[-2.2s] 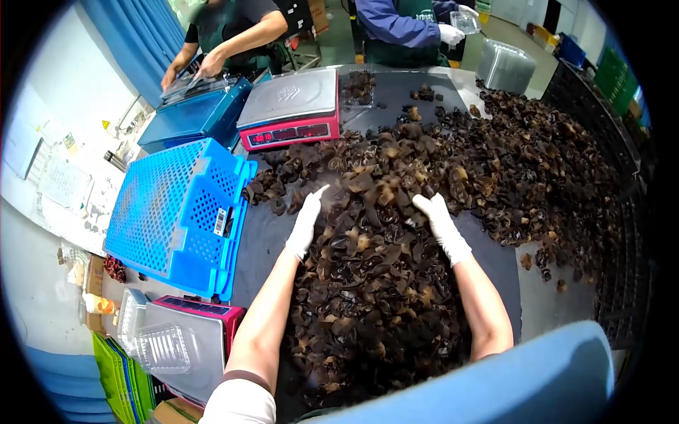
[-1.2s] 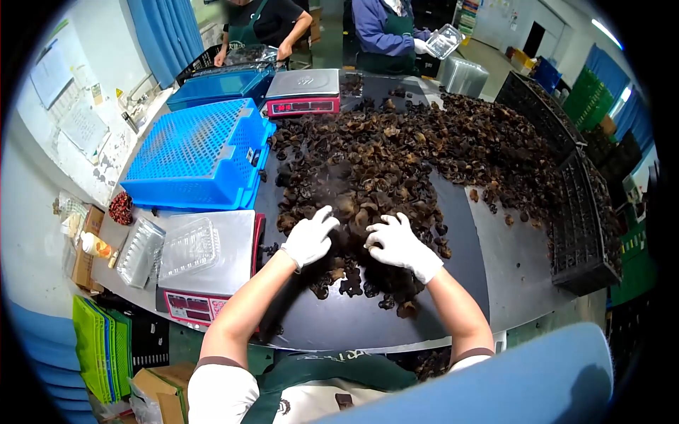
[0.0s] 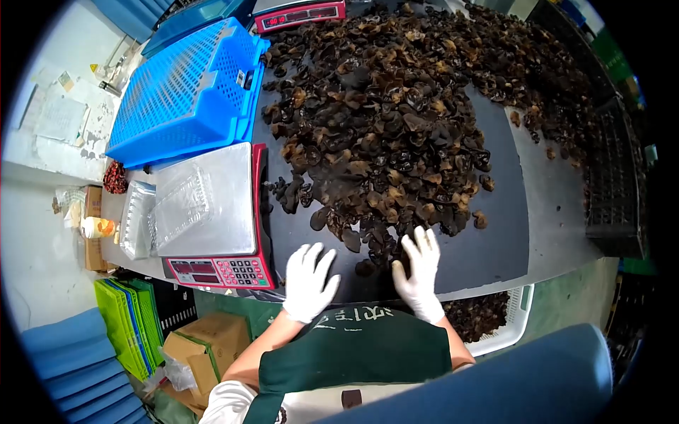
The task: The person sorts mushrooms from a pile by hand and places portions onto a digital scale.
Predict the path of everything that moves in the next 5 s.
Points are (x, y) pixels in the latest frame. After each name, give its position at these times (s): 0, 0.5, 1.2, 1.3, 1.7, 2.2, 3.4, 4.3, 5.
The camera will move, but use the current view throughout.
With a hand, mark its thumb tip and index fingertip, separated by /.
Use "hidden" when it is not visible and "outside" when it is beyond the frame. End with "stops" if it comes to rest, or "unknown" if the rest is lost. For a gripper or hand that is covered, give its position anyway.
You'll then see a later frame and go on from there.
clear plastic tray: (180, 207) (180, 207) (180, 207) (180, 207) (180, 207) (192, 196) (202, 201) stops
portion of dark mushrooms: hidden hidden (349, 246) (350, 247) (358, 249) (356, 244) (345, 247) (183, 198) (202, 202)
left hand: (335, 278)/(331, 252) (325, 271)/(327, 251) (309, 201)/(291, 180) (309, 199)/(292, 178) (260, 261)/(254, 234) (187, 237)/(184, 220) (352, 272)/(337, 231) (185, 198)/(169, 183) (187, 246)/(151, 201)
right hand: (399, 262)/(404, 240) (379, 244)/(388, 211) (350, 280)/(346, 249) (357, 278)/(354, 251) (414, 271)/(418, 255) (312, 285)/(307, 265) (351, 275)/(350, 242) (182, 214)/(170, 195) (315, 268)/(318, 242)

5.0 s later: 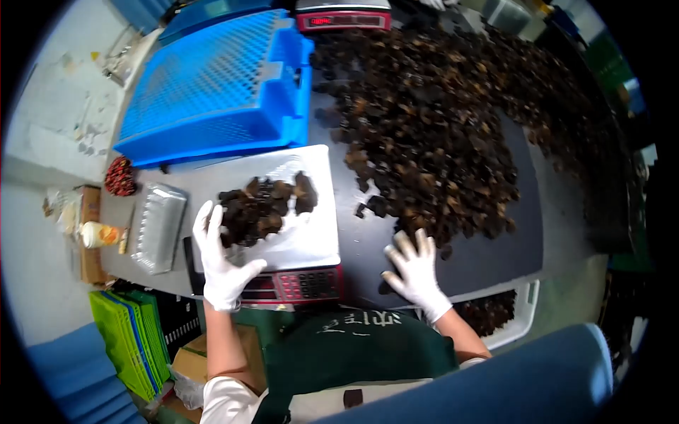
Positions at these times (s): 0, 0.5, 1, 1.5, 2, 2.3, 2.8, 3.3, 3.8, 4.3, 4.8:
clear plastic tray: (265, 210) (265, 210) (265, 210) (265, 210) (265, 210) (252, 207) (238, 216) (238, 216) (238, 216) (232, 191) (194, 115)
portion of dark mushrooms: (260, 209) (260, 209) (260, 209) (250, 208) (247, 208) (234, 214) (254, 211) (244, 212) (251, 210) (239, 186) (194, 110)
left hand: (271, 262)/(218, 206) (385, 279)/(388, 237) (396, 254)/(396, 242) (269, 240)/(252, 216) (247, 250)/(218, 213) (207, 256)/(171, 219) (259, 242)/(244, 195) (204, 251)/(185, 227) (191, 259)/(181, 244) (196, 231)/(192, 215) (159, 161)/(154, 154)
right hand: (387, 274)/(391, 249) (408, 307)/(424, 268) (403, 254)/(402, 236) (279, 226)/(260, 211) (269, 219)/(250, 179) (308, 191)/(295, 161) (273, 230)/(258, 185) (274, 224)/(266, 213) (349, 197)/(348, 180) (300, 172)/(293, 157) (241, 109)/(246, 100)

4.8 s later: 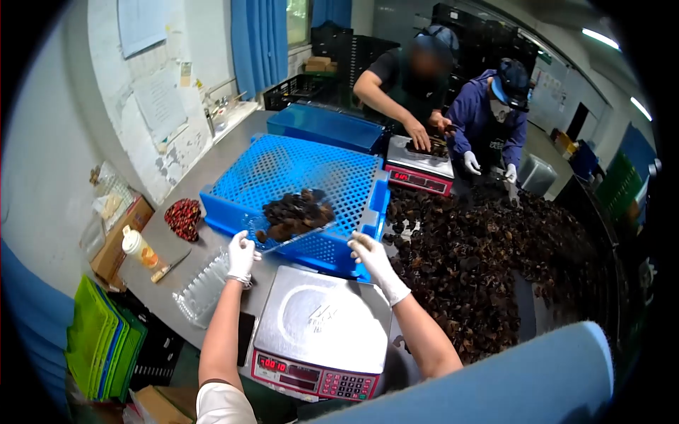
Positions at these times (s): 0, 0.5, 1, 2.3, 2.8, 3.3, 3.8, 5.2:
clear plastic tray: (295, 219) (275, 162) stops
clear plastic tray: hidden (218, 285) (214, 288) (316, 327) stops
portion of dark mushrooms: (296, 215) (276, 158) stops
portion of dark mushrooms: hidden hidden hidden hidden (439, 367) (425, 371) (429, 372) (440, 369)
left hand: (252, 240)/(247, 230) (229, 262)/(228, 259) (209, 296)/(208, 295) (438, 347)/(442, 330) (426, 388)/(437, 376) (414, 392)/(417, 382) (412, 378)/(413, 365) (422, 358)/(428, 347)
right hand: (350, 242)/(350, 234) (419, 298)/(415, 291) (471, 373)/(469, 366) (443, 383)/(448, 371) (440, 397)/(448, 378) (450, 369)/(454, 363) (463, 365)/(465, 363) (472, 362)/(474, 353)

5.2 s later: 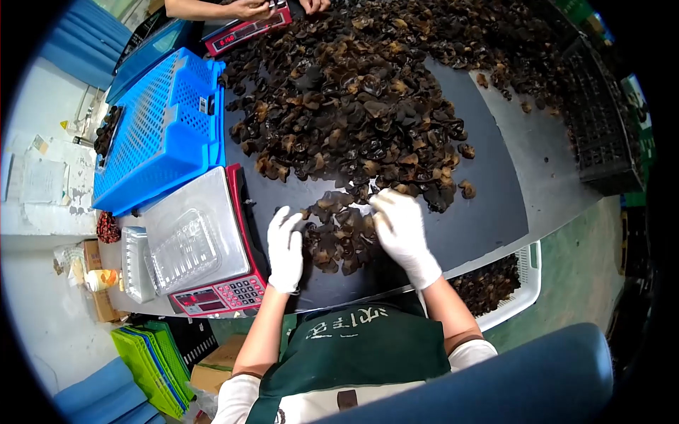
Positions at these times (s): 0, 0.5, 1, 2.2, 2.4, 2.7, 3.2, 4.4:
portion of dark mushrooms: (342, 235) (347, 238) (343, 225) (164, 261) (158, 262) (166, 257) (168, 260) (179, 253)
left hand: (296, 232)/(297, 216) (331, 269)/(291, 233) (355, 244)/(341, 210) (156, 261)/(145, 248) (167, 283)/(141, 249) (187, 271)/(164, 238) (157, 272)/(132, 252) (151, 277)/(145, 271)
right hand: (379, 215)/(375, 201) (402, 238)/(408, 227) (338, 255)/(349, 212) (191, 269)/(156, 238) (186, 280)/(154, 237) (178, 267)/(167, 234) (327, 223)/(315, 207) (217, 249)/(224, 224)

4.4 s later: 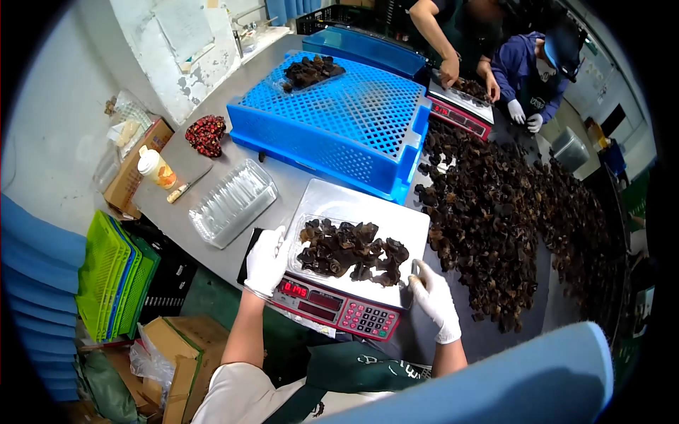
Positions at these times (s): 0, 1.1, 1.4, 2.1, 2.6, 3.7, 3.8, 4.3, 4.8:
clear plastic tray: (350, 252) (341, 152) (345, 111) (356, 84) stops
clear plastic tray: hidden hidden hidden (236, 202) (235, 182) (359, 254) (363, 250) (363, 252) (372, 253)
portion of dark mushrooms: (350, 250) (340, 147) (344, 108) (355, 82) stops
few brown mushroom pieces: hidden hidden hidden hidden (452, 325) (430, 268) (430, 272) (433, 259) (391, 252)
left hand: (290, 244)/(283, 231) (300, 173)/(295, 168) (321, 141)/(310, 129) (236, 215)/(235, 216) (225, 198)/(221, 196) (357, 286)/(359, 285) (358, 286)/(360, 285) (365, 289)/(367, 287) (364, 286)/(367, 283)
right hand: (411, 278)/(418, 263) (399, 154)/(405, 143) (393, 170)/(394, 156) (431, 311)/(432, 303) (438, 343)/(448, 331) (435, 277)/(442, 267) (437, 280)/(440, 274) (445, 268)/(447, 255) (430, 298)/(442, 284)

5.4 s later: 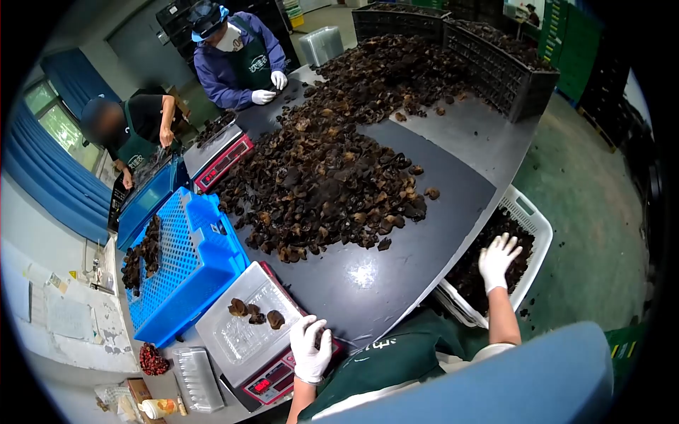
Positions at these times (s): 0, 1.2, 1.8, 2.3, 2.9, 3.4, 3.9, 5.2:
left hand: (328, 333)/(323, 323) (373, 272)/(368, 261) (370, 276)/(367, 265) (389, 232)/(382, 217) (347, 290)/(339, 277) (353, 287)/(349, 274) (344, 282)/(338, 272) (361, 299)/(347, 280)
right hand: (487, 247)/(500, 232) (389, 255)/(380, 246) (475, 198)/(470, 201) (421, 251)/(417, 249) (400, 207)/(400, 191) (404, 220)/(399, 204) (420, 223)/(417, 224) (398, 282)/(384, 261)

